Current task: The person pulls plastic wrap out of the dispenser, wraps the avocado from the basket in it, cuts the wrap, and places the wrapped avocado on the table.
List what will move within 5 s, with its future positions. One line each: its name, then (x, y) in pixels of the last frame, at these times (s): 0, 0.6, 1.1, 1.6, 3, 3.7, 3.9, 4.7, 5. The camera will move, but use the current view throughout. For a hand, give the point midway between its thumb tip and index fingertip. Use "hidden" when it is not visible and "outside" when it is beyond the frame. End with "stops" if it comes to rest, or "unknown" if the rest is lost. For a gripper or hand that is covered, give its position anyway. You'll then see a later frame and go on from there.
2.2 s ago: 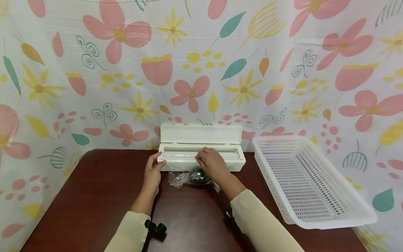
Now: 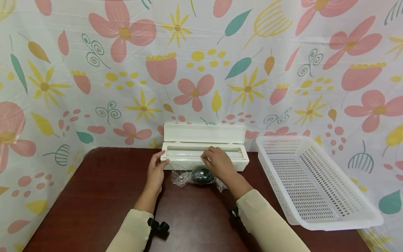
green slide cutter: (207, 159) (208, 159) (209, 159) (210, 159) (214, 159) (217, 159) (218, 159) (221, 159) (222, 159)
right hand: (208, 159) (209, 159) (210, 159) (211, 159) (214, 159) (217, 159) (218, 159) (220, 159) (221, 159)

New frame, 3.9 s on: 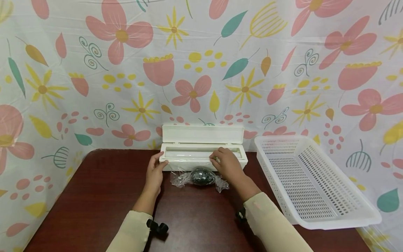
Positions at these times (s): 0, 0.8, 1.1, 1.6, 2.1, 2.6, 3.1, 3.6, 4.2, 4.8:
green slide cutter: (217, 160) (219, 159) (220, 160) (221, 160) (222, 160) (223, 160) (224, 160) stops
right hand: (217, 159) (219, 160) (220, 160) (221, 159) (222, 159) (223, 159) (224, 159) stops

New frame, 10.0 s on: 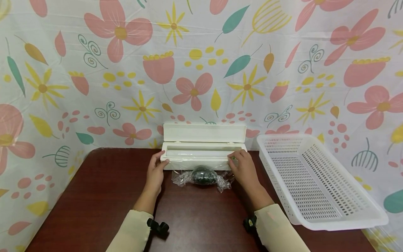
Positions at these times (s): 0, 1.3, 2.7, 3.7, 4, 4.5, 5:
green slide cutter: (235, 160) (239, 160) (243, 160) (244, 160) stops
right hand: (235, 158) (239, 158) (243, 158) (245, 158) (245, 158) (247, 158) (250, 157)

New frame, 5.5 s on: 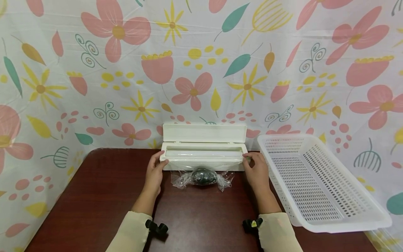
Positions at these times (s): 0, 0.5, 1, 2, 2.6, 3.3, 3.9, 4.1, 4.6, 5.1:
left hand: (173, 155) (173, 154) (172, 155) (172, 154) (166, 153) (203, 177) (202, 176) (202, 176) (203, 178) (205, 181)
right hand: (250, 157) (247, 154) (226, 165) (211, 177) (210, 177) (210, 177) (209, 177) stops

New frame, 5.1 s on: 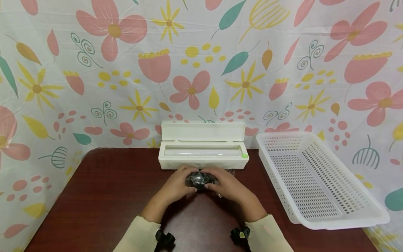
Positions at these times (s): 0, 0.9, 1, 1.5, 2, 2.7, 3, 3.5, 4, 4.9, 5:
dark avocado in plastic wrap: (201, 180) (201, 182) (201, 182) (201, 183) (200, 183) (200, 185) (200, 188) (200, 188) (199, 189) (200, 184) (200, 184)

